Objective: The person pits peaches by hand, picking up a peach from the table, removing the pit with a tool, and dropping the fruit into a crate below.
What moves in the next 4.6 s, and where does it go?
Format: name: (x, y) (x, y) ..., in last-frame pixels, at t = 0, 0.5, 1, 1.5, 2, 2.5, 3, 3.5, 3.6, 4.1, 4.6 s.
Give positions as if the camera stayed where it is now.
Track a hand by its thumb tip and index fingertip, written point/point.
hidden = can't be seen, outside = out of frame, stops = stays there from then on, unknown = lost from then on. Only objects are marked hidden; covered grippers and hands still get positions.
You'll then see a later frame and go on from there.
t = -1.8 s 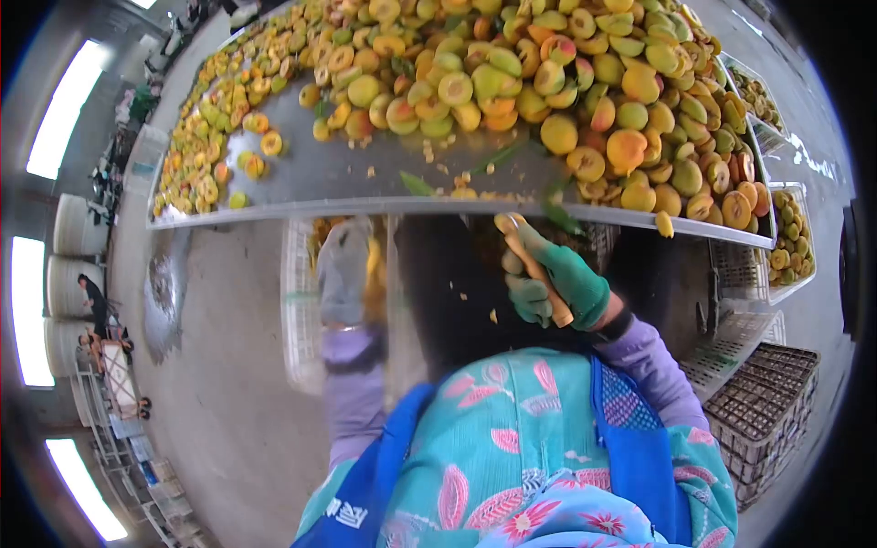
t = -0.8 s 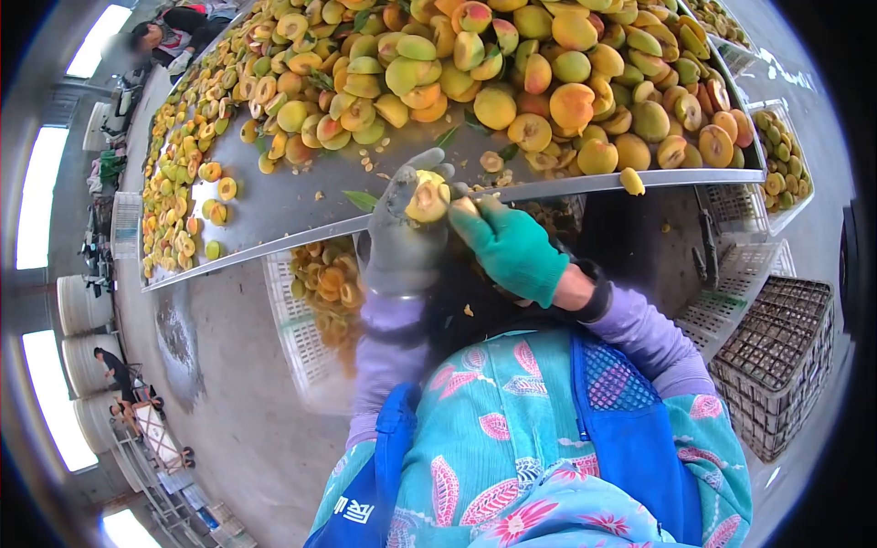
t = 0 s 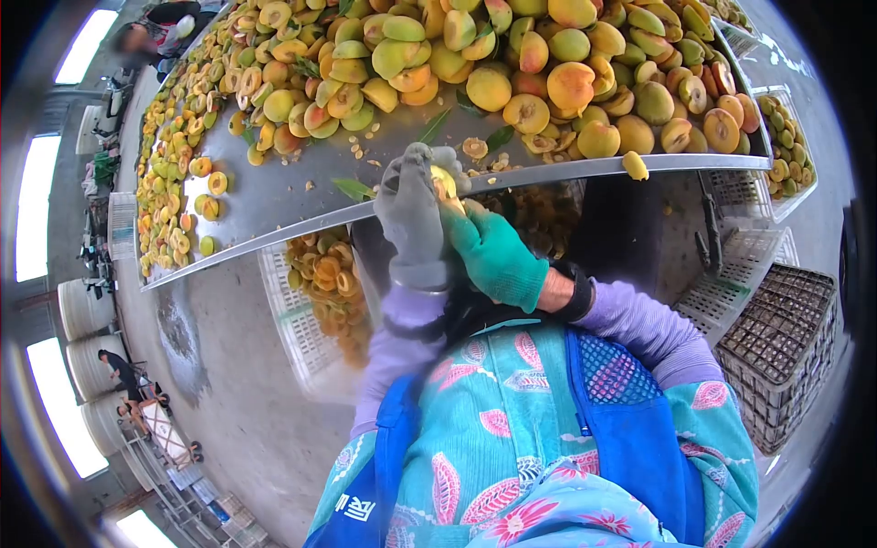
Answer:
wooden-handled pitting tool: (452, 208) (483, 254) (458, 231) (515, 205) (444, 150) (453, 185) (473, 245) (460, 226) (446, 250) (428, 248) (505, 207)
yellow-green peach half: (443, 184) (471, 173) (417, 165) hidden hidden hidden hidden hidden hidden hidden hidden
yellow peach half: hidden hidden hidden hidden (428, 130) (447, 162) (463, 166) (434, 164) (418, 186) (386, 196) hidden
left hand: (413, 148)/(444, 153) (473, 121)/(485, 151) (410, 130)/(432, 147) (423, 29)/(411, 5) (398, 106)/(427, 93) (411, 131)/(445, 131) (458, 123)/(482, 138) (404, 124)/(454, 141) (385, 149)/(432, 158) (355, 170)/(391, 166) (397, 68)/(404, 29)
right hand: (442, 212)/(439, 219) (468, 186)/(451, 233) (443, 184)/(446, 223) (506, 152)/(491, 195) (436, 164)/(458, 164) (438, 191)/(452, 197) (456, 172)/(438, 212) (440, 175)/(438, 217) (412, 206)/(418, 248) (407, 204)/(419, 245) (494, 154)/(481, 190)

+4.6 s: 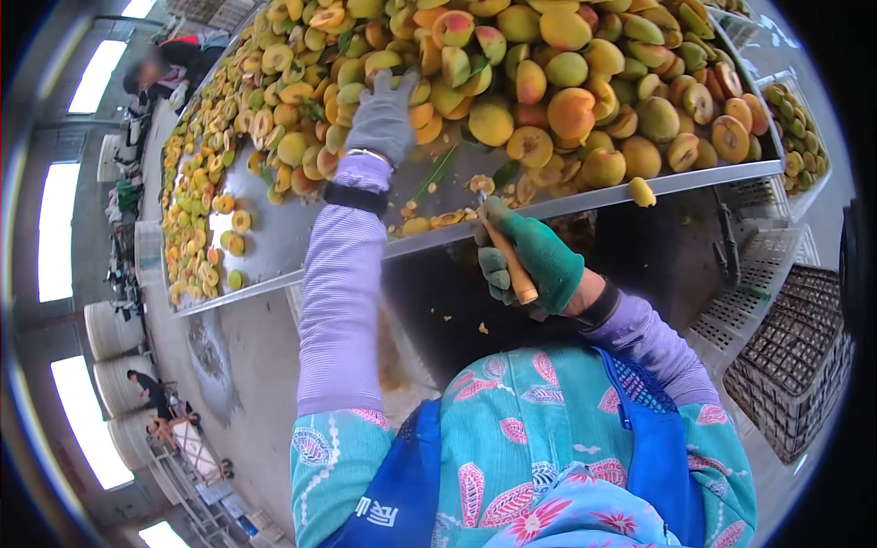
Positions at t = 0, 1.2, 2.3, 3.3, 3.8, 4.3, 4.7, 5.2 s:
wooden-handled pitting tool: (506, 253) (469, 225) (466, 230) (485, 285) (480, 287) (475, 288) (460, 285) (527, 278)
large yellow peach half: hidden (448, 223) (441, 224) (466, 204) (476, 208) (466, 216) (455, 209) hidden
left hand: (397, 112)/(399, 72) (415, 210)/(425, 178) (433, 217)/(427, 195) (458, 186)/(474, 193) (472, 190)/(479, 184) (462, 187)/(473, 188) (415, 174)/(446, 168) (424, 228)/(409, 208)
right hand: (492, 201)/(482, 238) (459, 227)/(462, 246) (458, 239)/(463, 243) (473, 214)/(456, 272) (464, 225)/(457, 270) (446, 249)/(454, 279) (432, 245)/(443, 265) (518, 217)/(509, 251)

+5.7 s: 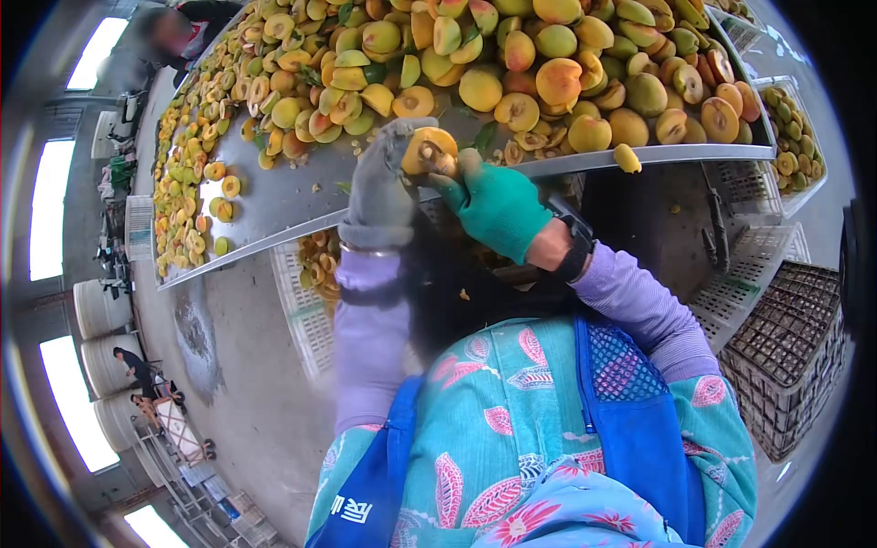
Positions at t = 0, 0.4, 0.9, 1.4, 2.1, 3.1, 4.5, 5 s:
wooden-handled pitting tool: (447, 167) (441, 169) (445, 182) (451, 228) (456, 230) (467, 159) (495, 235) (417, 198)
orange peach half: (429, 153) (428, 158) (432, 168) (434, 186) (456, 167) hidden hidden hidden
orange-yellow peach half: (414, 103) (414, 103) (414, 103) (414, 103) (414, 103) (409, 140) hidden hidden
green-skinned peach half: hidden hidden hidden hidden hidden hidden (355, 180) (374, 178)
left hand: (422, 143)/(427, 123) (394, 136)/(419, 122) (390, 134)/(431, 133) (421, 141)/(437, 155) (463, 133)/(474, 138) (424, 135)/(416, 121) (304, 242)/(298, 239) (344, 165)/(379, 146)
right hand: (442, 183)/(464, 173) (432, 182)/(457, 176) (448, 205)/(465, 191) (430, 210)/(436, 225) (434, 177)/(430, 208) (453, 168)/(469, 167) (470, 191)/(465, 222) (413, 207)/(432, 202)

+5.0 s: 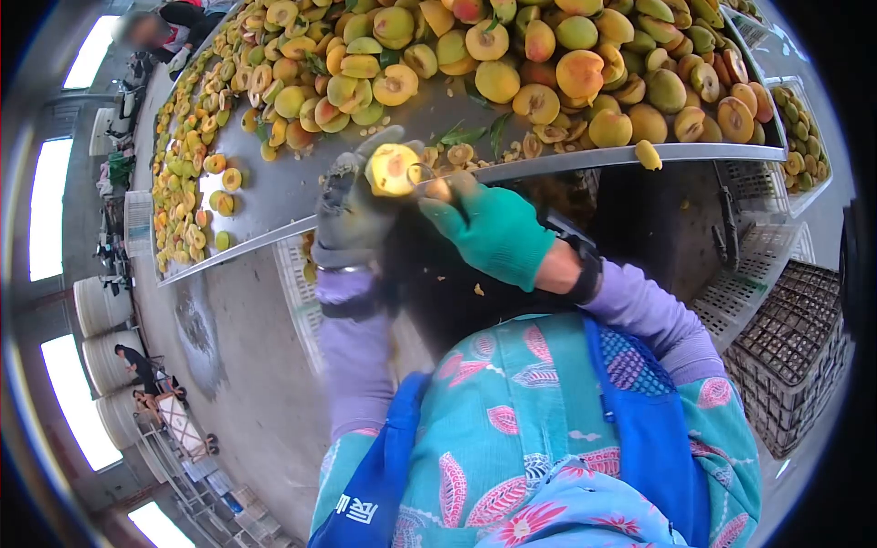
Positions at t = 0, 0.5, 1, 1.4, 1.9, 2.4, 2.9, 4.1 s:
wooden-handled pitting tool: (438, 192) (453, 201) (474, 242) (469, 192) (473, 225) (517, 213) (466, 136) (453, 184)
green-skinned peach half: (393, 170) (440, 190) (458, 179) (468, 166) (470, 137) hidden hidden hidden
yellow peach half: (395, 85) (395, 85) (395, 85) (395, 85) (395, 85) (395, 85) (417, 111) (447, 154)
left hand: (359, 155)/(395, 135) (420, 163)/(448, 151) (424, 142)/(452, 147) (456, 122)/(474, 144) (457, 93)/(479, 114) (324, 201)/(325, 207) (421, 114)/(408, 94) (415, 130)/(431, 124)
right hand: (436, 201)/(453, 196) (444, 215)/(465, 207) (445, 209)/(451, 226) (454, 184)/(455, 209) (451, 152)/(435, 191) (497, 171)/(493, 202) (456, 146)/(473, 153) (439, 180)/(443, 208)

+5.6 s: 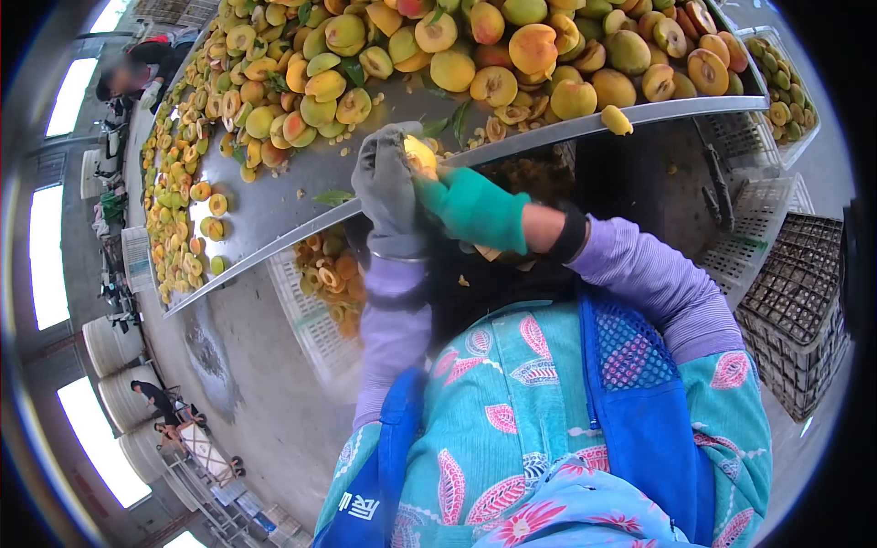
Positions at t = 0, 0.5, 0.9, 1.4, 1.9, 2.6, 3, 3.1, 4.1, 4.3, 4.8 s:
wooden-handled pitting tool: (447, 208) (459, 219) (437, 224) (485, 195) (498, 200) (447, 181) (447, 181) (451, 226) (461, 225) (459, 233) (475, 246)
yellow peach half: (419, 158) (436, 147) (399, 162) hidden hidden hidden hidden hidden hidden hidden hidden
yellow-green peach half: (354, 107) (354, 107) (354, 107) (351, 105) (356, 143) (419, 172) (423, 164) (419, 163) (431, 157) (430, 171) hidden
left hand: (389, 132)/(411, 127) (408, 119)/(442, 121) (355, 141)/(405, 131) (350, 118)/(324, 114) (350, 153)/(365, 124) (398, 159)/(410, 134) (400, 153)/(415, 136) (401, 145)/(414, 135) (404, 126)/(442, 129) (401, 132)/(444, 138) (317, 190)/(295, 179)
right hand: (412, 183)/(424, 205) (426, 167)/(436, 203) (412, 182)/(421, 222) (461, 149)/(456, 186) (468, 150)/(464, 188) (437, 195)/(464, 186) (430, 194)/(447, 198) (422, 189)/(429, 202) (432, 167)/(434, 211) (421, 188)/(426, 230) (446, 196)/(451, 235)

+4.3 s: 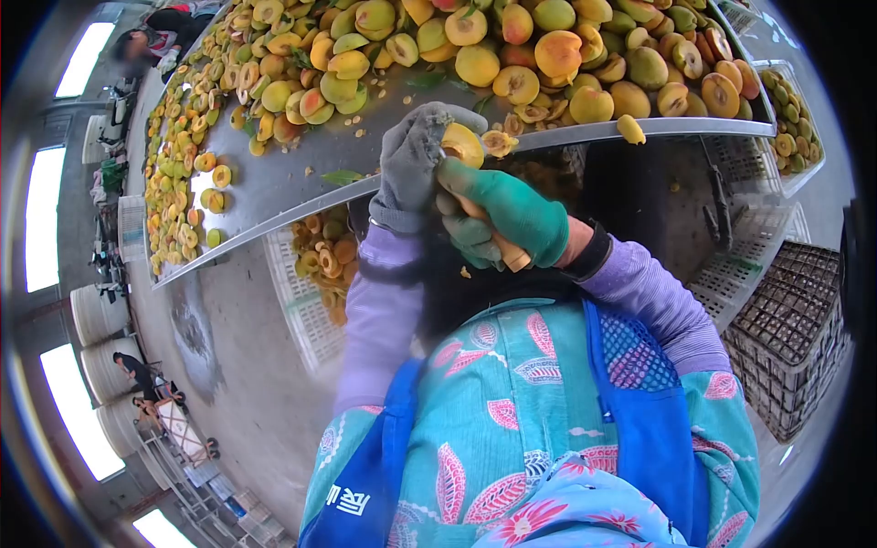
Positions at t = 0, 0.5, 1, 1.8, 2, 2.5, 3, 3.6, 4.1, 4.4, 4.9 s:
wooden-handled pitting tool: (478, 214) (488, 233) (413, 141) (454, 207) (475, 197) (510, 176) (443, 152) (477, 200) (439, 220) (475, 199) (432, 146)
yellow peach half: (348, 64) (348, 64) (368, 128) (421, 136) (378, 173) hidden hidden hidden hidden hidden hidden
orange-yellow peach half: hidden hidden (402, 101) (402, 101) (402, 101) (405, 89) (434, 122) (445, 130) (376, 169) hidden hidden
green-skinned peach half: hidden hidden (351, 93) (351, 93) (351, 93) (351, 93) (351, 93) (351, 93) (351, 93) (351, 93) (370, 122)
left hand: (433, 109)/(471, 123) (332, 164)/(310, 151) (349, 105)/(369, 87) (389, 107)/(420, 109) (332, 146)/(368, 142) (409, 95)/(412, 84) (396, 105)/(422, 100) (418, 98)/(456, 113) (339, 144)/(378, 138) (298, 178)/(293, 177) (366, 115)/(373, 103)
right hand: (446, 165)/(447, 207) (464, 180)/(465, 220) (412, 150)/(430, 151) (418, 154)/(411, 189) (449, 150)/(463, 185) (481, 136)/(482, 157) (437, 165)/(453, 154) (451, 150)/(452, 189) (407, 182)/(425, 221) (447, 160)/(447, 193) (423, 151)/(432, 162)

